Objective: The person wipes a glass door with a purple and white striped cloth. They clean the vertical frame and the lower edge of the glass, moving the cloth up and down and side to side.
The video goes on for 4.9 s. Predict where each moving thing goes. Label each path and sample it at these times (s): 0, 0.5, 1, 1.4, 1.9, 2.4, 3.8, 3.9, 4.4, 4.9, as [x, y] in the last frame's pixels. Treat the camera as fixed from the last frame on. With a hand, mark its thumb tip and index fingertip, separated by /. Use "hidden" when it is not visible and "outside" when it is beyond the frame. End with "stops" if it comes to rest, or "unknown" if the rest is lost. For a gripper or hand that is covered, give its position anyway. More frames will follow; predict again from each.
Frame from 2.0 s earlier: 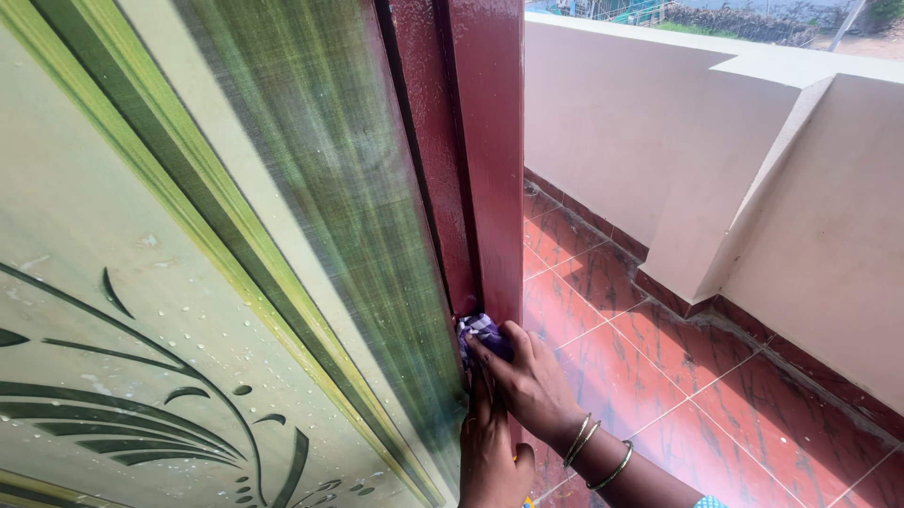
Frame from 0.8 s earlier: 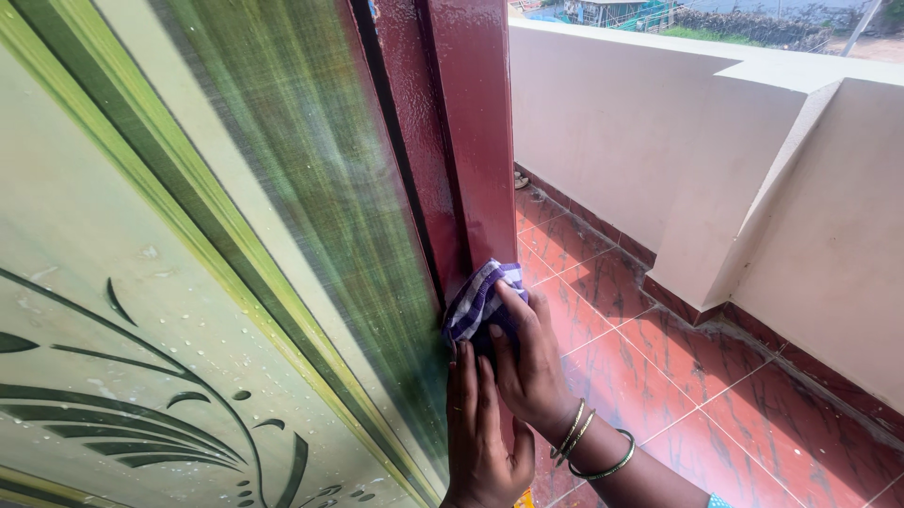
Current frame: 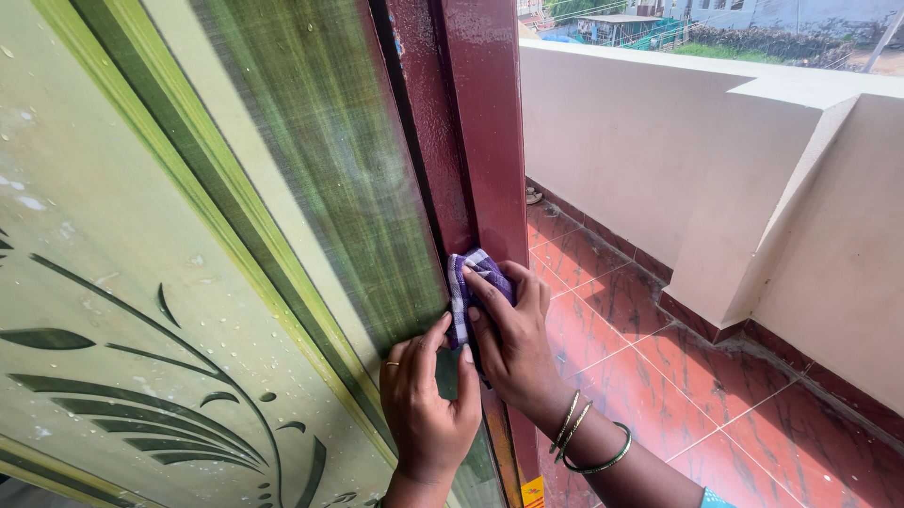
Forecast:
purple and white striped cloth: [475, 289] [457, 295] [446, 322] [441, 299] [446, 312] [438, 305] [441, 343] [440, 343] [449, 350] [459, 349]
left hand: [466, 351]/[446, 318] [428, 313]/[428, 290] [411, 325]/[393, 277] [413, 333]/[393, 283] [418, 332]/[396, 283] [420, 337]/[395, 290] [374, 389]/[371, 326] stops
right hand: [477, 311]/[469, 270] [469, 307]/[465, 262] [446, 338]/[464, 286] [448, 313]/[456, 263] [452, 326]/[459, 279] [447, 316]/[457, 272] [444, 337]/[460, 307] [445, 333]/[458, 303] [460, 351]/[468, 310] [457, 356]/[474, 323]

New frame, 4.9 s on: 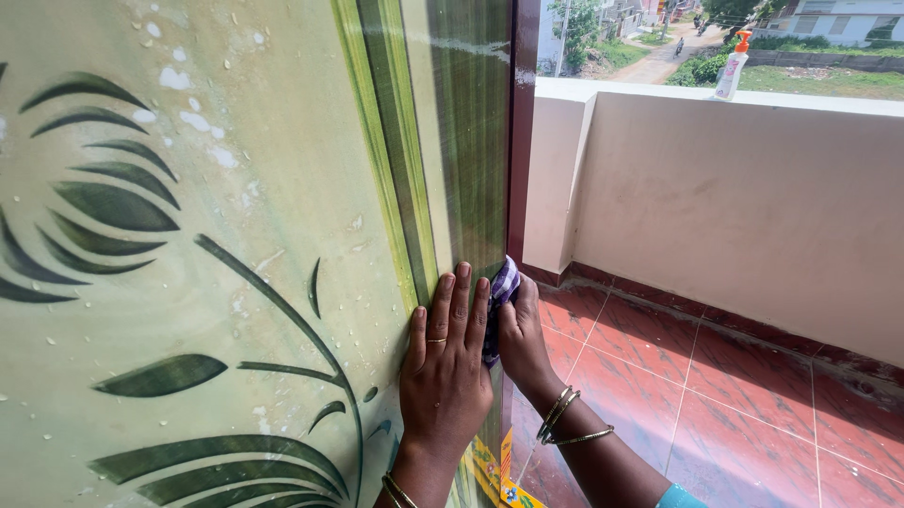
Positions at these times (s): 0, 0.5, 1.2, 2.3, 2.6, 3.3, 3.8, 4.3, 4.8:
purple and white striped cloth: [501, 296] [501, 283] [494, 273] [497, 279] [496, 278] [484, 282] [484, 299] [486, 299] [468, 324]
left hand: [474, 346]/[480, 278] [474, 338]/[476, 280] [482, 336]/[482, 283] [486, 336]/[484, 281] [488, 344]/[480, 289] [477, 353]/[482, 296] [470, 354]/[483, 298] [454, 353]/[473, 296] [449, 372]/[458, 318]
right hand: [506, 300]/[504, 273] [489, 321]/[512, 280] [478, 318]/[512, 256] [475, 321]/[511, 254] [470, 323]/[512, 258] [460, 329]/[501, 268] [463, 348]/[491, 288] [468, 340]/[486, 278] [465, 367]/[479, 302]

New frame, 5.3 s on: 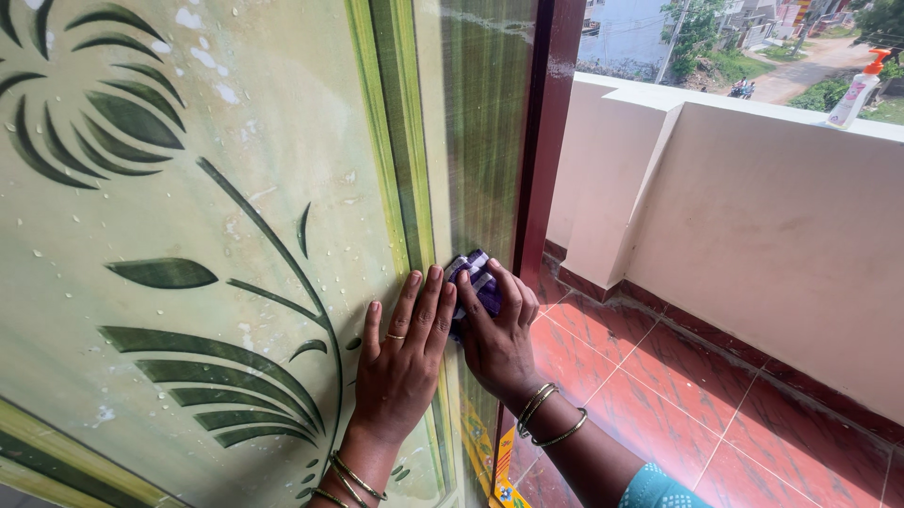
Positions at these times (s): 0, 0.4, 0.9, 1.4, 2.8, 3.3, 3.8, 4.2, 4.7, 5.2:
purple and white striped cloth: [473, 285] [463, 273] [458, 293] [482, 276] [483, 345] [484, 345] [480, 309] [489, 277] [473, 280] [429, 297]
left hand: [434, 332]/[449, 282] [437, 349]/[455, 299] [445, 375]/[451, 318] [466, 347]/[467, 292] [497, 395]/[492, 379] [493, 364]/[510, 379] [481, 315]/[505, 335] [471, 282]/[506, 297] [463, 288]/[488, 306] [418, 308]/[443, 324]
right hand: [466, 322]/[462, 277] [457, 323]/[460, 275] [463, 343]/[465, 298] [495, 310]/[481, 270] [498, 368]/[510, 351] [506, 362]/[513, 348] [502, 327]/[508, 299] [507, 296]/[513, 249] [486, 297]/[493, 253] [440, 312]/[446, 270]

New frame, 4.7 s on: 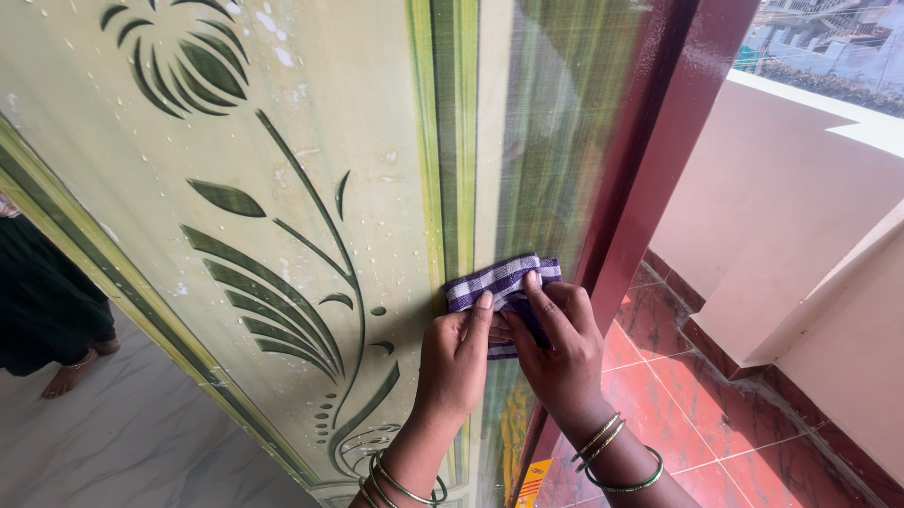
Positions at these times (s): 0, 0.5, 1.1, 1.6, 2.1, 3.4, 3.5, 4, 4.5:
purple and white striped cloth: [503, 292] [446, 293] [363, 287] [291, 284] [231, 285] [215, 294] [229, 295] [292, 295] [357, 301]
left hand: [487, 297]/[515, 325] [429, 300]/[456, 325] [341, 297]/[379, 321] [266, 297]/[313, 318] [204, 295]/[258, 317] [199, 302]/[247, 332] [211, 302]/[261, 335] [271, 302]/[319, 335] [335, 306]/[379, 341]
right hand: [512, 316]/[529, 272] [454, 312]/[468, 273] [373, 307]/[373, 266] [305, 309]/[293, 267] [243, 309]/[225, 266] [223, 330]/[204, 287] [237, 329]/[220, 285] [301, 337]/[290, 289] [369, 340]/[363, 291]

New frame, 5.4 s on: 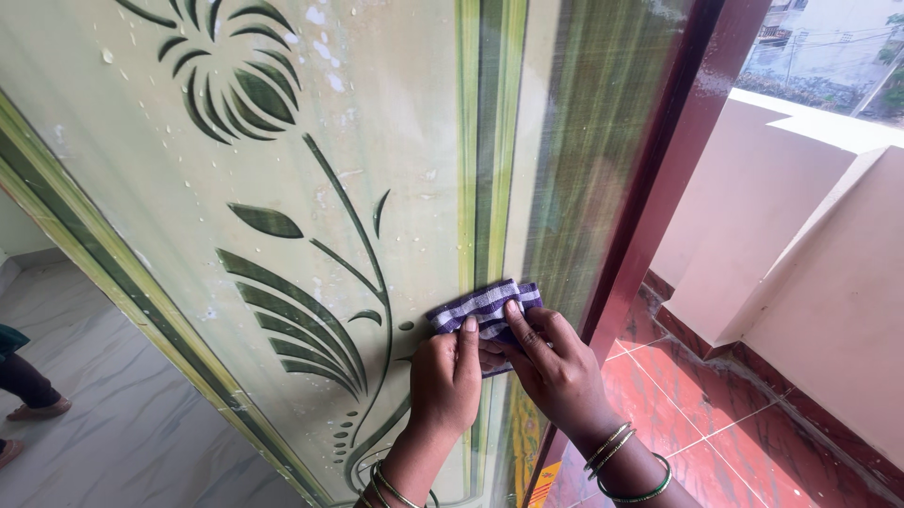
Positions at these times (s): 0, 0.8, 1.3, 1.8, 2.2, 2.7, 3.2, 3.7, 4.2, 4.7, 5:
purple and white striped cloth: [486, 315] [553, 305] [563, 309] [548, 355] [506, 368] [440, 372] [343, 380] [272, 390] [266, 413] [297, 422] [300, 410]
left hand: [473, 316]/[501, 354] [551, 308]/[545, 353] [558, 314]/[549, 357] [541, 359]/[532, 385] [495, 374]/[489, 402] [428, 378]/[426, 411] [325, 386]/[333, 411] [249, 391]/[267, 416] [246, 409]/[259, 431] [281, 423]/[291, 435] [289, 405]/[292, 422]
right hand: [509, 349]/[508, 303] [568, 337]/[580, 290] [573, 338]/[596, 300] [554, 379]/[576, 358] [512, 391]/[534, 371] [449, 400]/[469, 376] [349, 422]/[360, 371] [291, 456]/[267, 382] [295, 471]/[266, 410] [326, 490]/[295, 417] [329, 483]/[312, 396]

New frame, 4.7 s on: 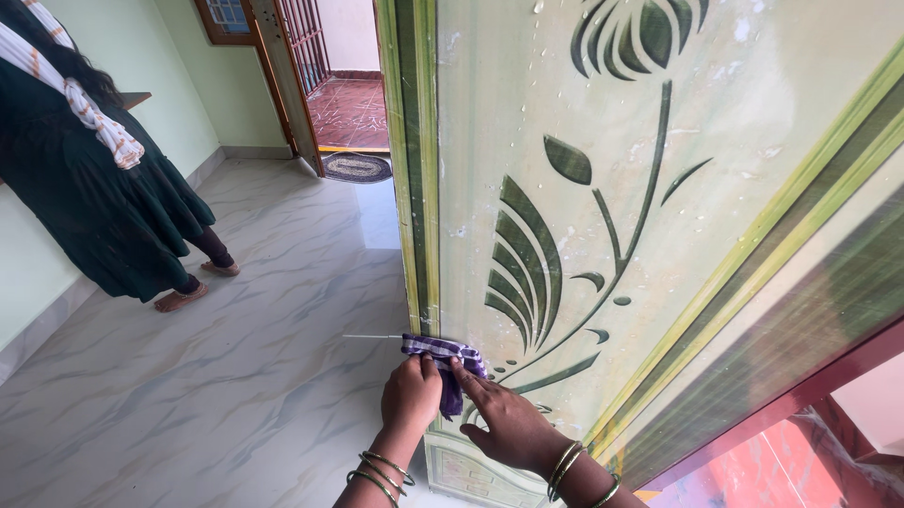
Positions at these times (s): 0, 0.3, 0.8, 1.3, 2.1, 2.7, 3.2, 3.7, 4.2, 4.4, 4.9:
purple and white striped cloth: [445, 360] [458, 350] [464, 349] [466, 352] [428, 290] [417, 335] [428, 370] [448, 380] [488, 386] [504, 390] [561, 403]
left hand: [428, 355]/[428, 369] [449, 342]/[444, 359] [463, 345]/[447, 365] [460, 347]/[445, 370] [428, 309]/[406, 275] [408, 340]/[392, 326] [414, 375]/[404, 364] [432, 378]/[424, 367] [475, 384]/[467, 376] [491, 386]/[482, 378] [546, 398]/[538, 391]
right hand: [463, 430]/[454, 355] [471, 426]/[476, 342] [485, 418]/[474, 348] [486, 430]/[476, 348] [451, 361]/[424, 283] [441, 385]/[403, 331] [449, 421]/[417, 367] [460, 430]/[438, 372] [500, 439]/[483, 378] [519, 442]/[499, 379] [581, 465]/[558, 395]

